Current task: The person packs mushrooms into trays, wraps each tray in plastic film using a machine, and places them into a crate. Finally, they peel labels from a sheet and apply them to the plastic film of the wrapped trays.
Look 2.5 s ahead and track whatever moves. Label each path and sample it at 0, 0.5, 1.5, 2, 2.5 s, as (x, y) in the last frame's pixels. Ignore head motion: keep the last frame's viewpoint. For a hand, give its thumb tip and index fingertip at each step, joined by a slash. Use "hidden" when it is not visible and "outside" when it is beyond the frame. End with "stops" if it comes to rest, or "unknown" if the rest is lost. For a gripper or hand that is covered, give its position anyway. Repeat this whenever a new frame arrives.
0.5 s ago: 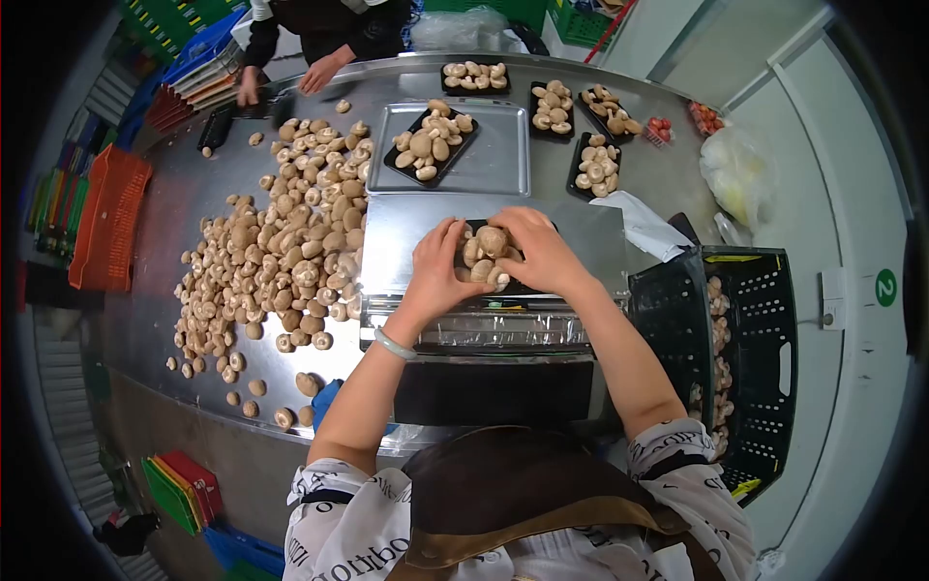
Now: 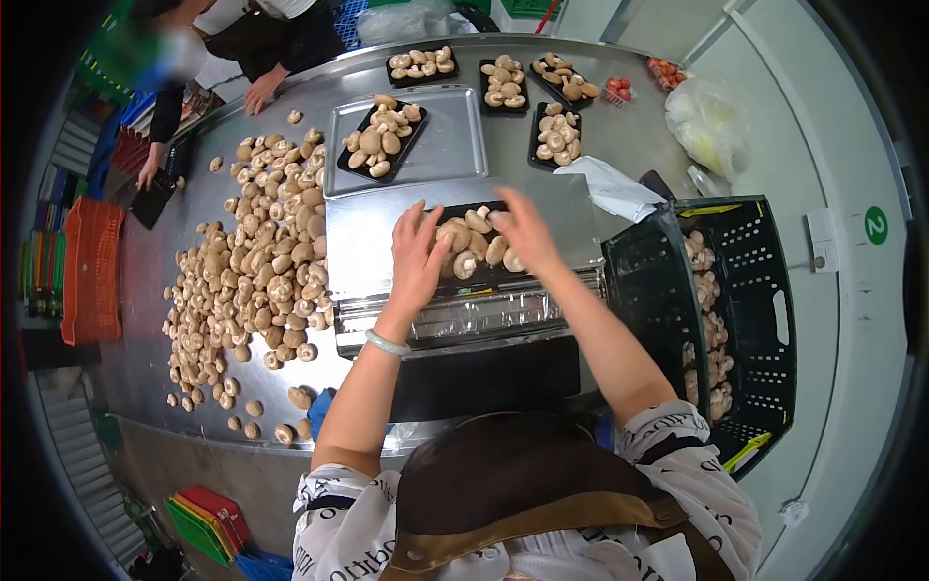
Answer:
black tray of mushrooms: (473, 243) (467, 243) (467, 243) (475, 289) (490, 391)
clear plastic wrapping film: (473, 314) (473, 314) (462, 232) (473, 285) (489, 373)
left hand: (447, 239)/(437, 211) (352, 275)/(345, 264) (408, 198)/(406, 204) (407, 254)/(407, 278) (431, 357)/(429, 375)
right hand: (494, 214)/(500, 191) (562, 248)/(571, 230) (510, 186)/(516, 187) (519, 251)/(526, 255) (538, 352)/(542, 358)

